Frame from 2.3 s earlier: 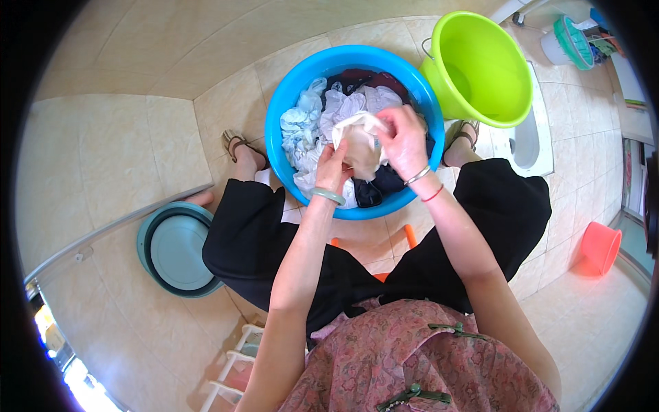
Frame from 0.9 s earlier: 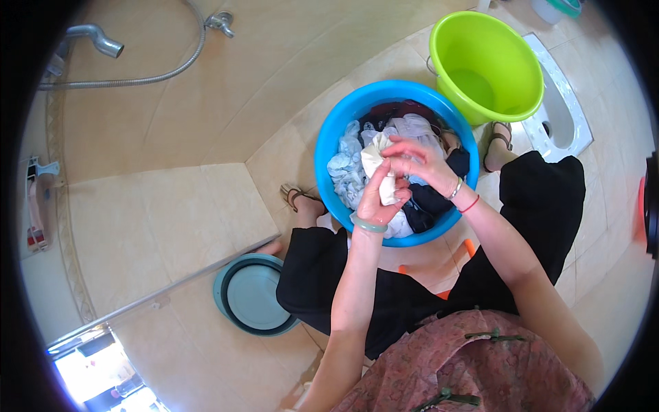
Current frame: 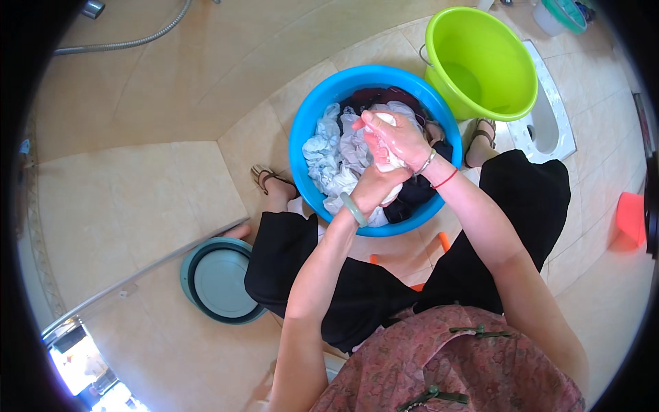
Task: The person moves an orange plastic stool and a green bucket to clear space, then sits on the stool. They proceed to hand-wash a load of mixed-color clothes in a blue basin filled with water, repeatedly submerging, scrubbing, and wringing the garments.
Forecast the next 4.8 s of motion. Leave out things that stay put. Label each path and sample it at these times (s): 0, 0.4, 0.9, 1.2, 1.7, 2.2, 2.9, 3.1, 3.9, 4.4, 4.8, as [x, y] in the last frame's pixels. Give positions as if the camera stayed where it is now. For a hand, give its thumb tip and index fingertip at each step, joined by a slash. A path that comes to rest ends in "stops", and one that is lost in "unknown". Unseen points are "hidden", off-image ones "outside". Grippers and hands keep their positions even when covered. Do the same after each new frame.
small white garment: [387, 160] [390, 153] [359, 103] [356, 117] [352, 112] [379, 124] [382, 144] [381, 146] [363, 97] [470, 63] [476, 75]
left hand: [408, 171]/[407, 173] [404, 163]/[398, 159] [359, 119]/[349, 106] [354, 128]/[347, 120] [360, 117]/[359, 119] [379, 122]/[398, 132] [393, 156]/[386, 156] [392, 157]/[381, 158] [365, 106]/[368, 93] [471, 75]/[454, 60] [473, 81]/[461, 66]
right hand: [365, 115]/[356, 128] [369, 106]/[376, 127] [350, 99]/[350, 90] [351, 115]/[351, 110] [349, 101]/[347, 94] [365, 104]/[352, 97] [350, 94]/[361, 118] [352, 95]/[363, 118] [385, 97]/[382, 87] [472, 76]/[467, 68] [482, 81]/[478, 81]

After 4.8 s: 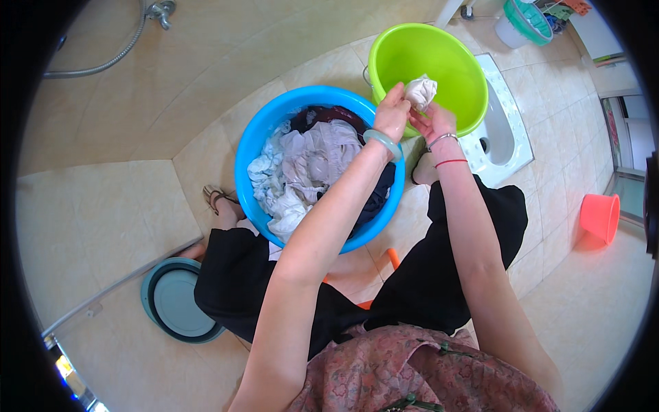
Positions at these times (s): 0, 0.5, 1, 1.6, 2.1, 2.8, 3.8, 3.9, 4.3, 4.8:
pale lavender garment: [321, 153] [321, 153] [321, 153] [321, 153] [321, 153] [320, 160] [330, 179] stops
left hand: [413, 100]/[403, 84] [395, 96]/[401, 91] [314, 141]/[316, 137] [280, 185]/[274, 177] [274, 175]/[264, 158] [326, 199]/[327, 198] [322, 191]/[320, 171] [321, 192]/[322, 171] [334, 207]/[334, 183] [335, 205]/[335, 182]
right hand: [427, 98]/[423, 98] [431, 101]/[428, 102] [328, 151]/[321, 155] [320, 229]/[319, 216] [320, 228]/[319, 217] [355, 179]/[353, 173] [356, 177]/[353, 169] [361, 174]/[361, 160] [353, 191]/[356, 178] [371, 160]/[376, 156]

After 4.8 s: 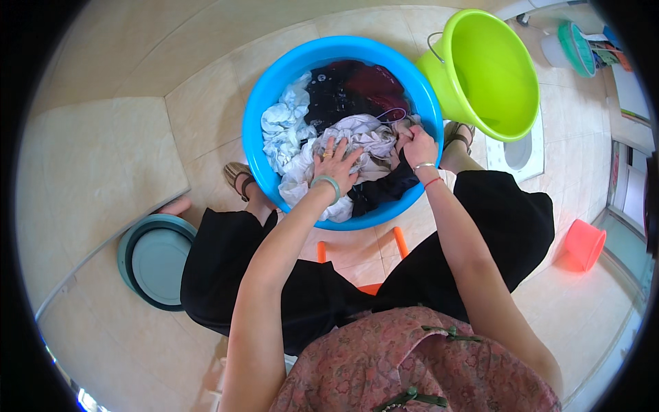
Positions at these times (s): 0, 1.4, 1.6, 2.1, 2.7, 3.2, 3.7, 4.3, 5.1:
beige garment: [406, 129] [341, 114] [332, 112] [320, 118] [329, 103] [335, 107] [337, 118] [341, 146] [364, 169]
left hand: [356, 175]/[359, 149] [319, 121]/[312, 125] [296, 107]/[330, 104] [302, 135]/[287, 132] [299, 104]/[293, 105] [316, 106]/[307, 108] [316, 119]/[334, 111] [324, 147]/[345, 134] [343, 156]/[359, 141]
right hand: [404, 134]/[409, 131] [351, 139]/[351, 135] [319, 145]/[315, 139] [345, 103]/[349, 97] [350, 83]/[358, 83] [338, 94]/[345, 91] [329, 138]/[337, 136] [339, 159]/[343, 154] [353, 129]/[357, 132]

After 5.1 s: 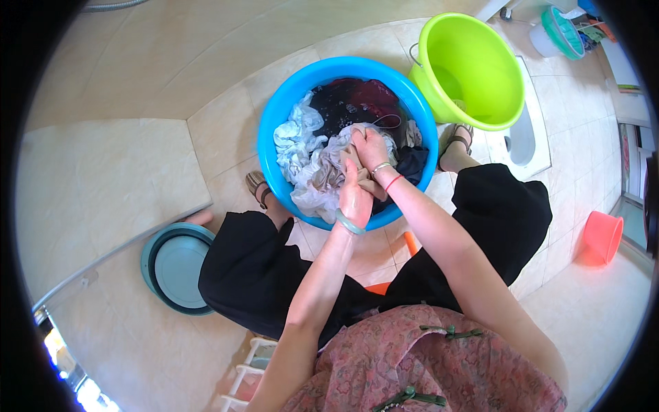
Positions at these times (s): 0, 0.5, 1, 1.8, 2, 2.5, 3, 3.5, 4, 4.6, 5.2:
beige garment: [361, 170] [359, 172] [349, 171] [343, 154] [342, 149] [340, 150] [344, 146] [344, 148] [345, 145] [340, 145] [336, 126]
left hand: [342, 161]/[357, 148] [341, 160]/[352, 147] [334, 158]/[348, 148] [326, 152]/[346, 140] [324, 151]/[344, 140] [323, 148]/[343, 138] [326, 146]/[349, 137] [327, 150]/[349, 142] [329, 150]/[348, 140] [326, 149]/[346, 141] [319, 122]/[317, 120]
right hand: [348, 136]/[355, 140] [348, 140]/[353, 144] [341, 142]/[348, 146] [341, 149]/[345, 148] [339, 152]/[342, 150] [339, 159]/[339, 155] [338, 153]/[341, 154] [338, 150]/[341, 153] [341, 141]/[342, 142] [334, 144]/[341, 148] [346, 108]/[359, 111]

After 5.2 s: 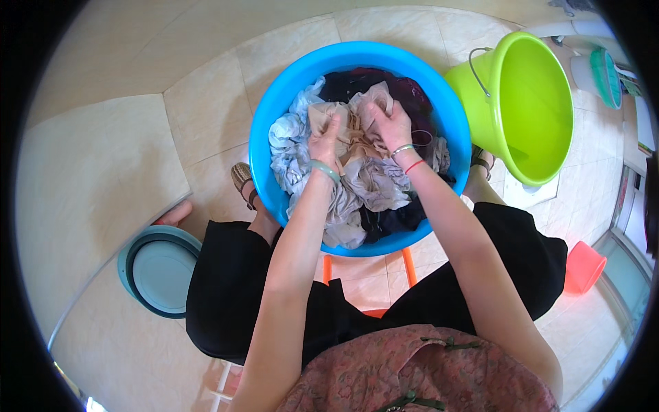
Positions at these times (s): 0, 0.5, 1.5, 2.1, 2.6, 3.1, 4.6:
beige garment: [352, 126] [352, 129] [360, 167] [357, 169] [364, 169] [376, 186] [351, 116]
left hand: [332, 119]/[329, 113] [338, 116]/[332, 112] [336, 160]/[364, 150] [334, 163]/[366, 156] [343, 165]/[372, 157] [358, 167]/[382, 155] [365, 143]/[348, 108]
right hand: [369, 106]/[382, 111] [364, 107]/[374, 109] [352, 176]/[359, 178] [351, 177]/[359, 181] [357, 170]/[363, 177] [372, 149]/[377, 157] [358, 129]/[359, 100]

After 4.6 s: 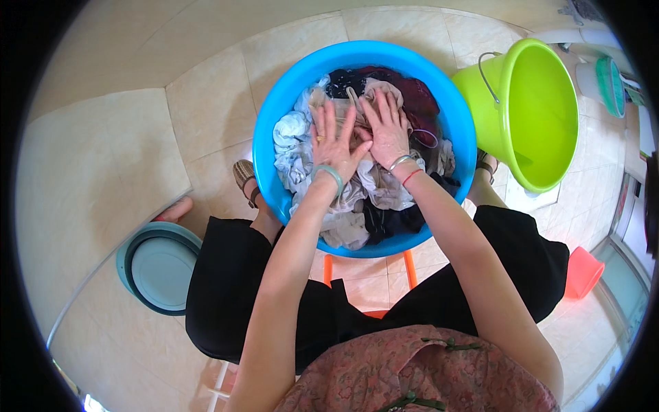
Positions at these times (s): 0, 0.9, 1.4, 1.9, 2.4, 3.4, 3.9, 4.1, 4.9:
beige garment: [356, 115] [360, 114] [372, 146] [397, 159] [376, 171] [391, 189] [406, 207] [413, 213] [410, 215]
left hand: [370, 143]/[353, 107] [355, 119]/[346, 104] [339, 113]/[373, 112] [365, 139]/[397, 130] [353, 150]/[380, 146] [406, 178]/[389, 157] [445, 217]/[438, 217] [455, 232]/[437, 231] [458, 233]/[437, 240]
right hand: [363, 129]/[365, 100] [365, 112]/[370, 106] [394, 142]/[401, 145] [420, 118]/[400, 119] [367, 181]/[373, 147] [419, 165]/[416, 142] [444, 153]/[414, 179] [443, 153]/[419, 191] [426, 188]/[403, 195]

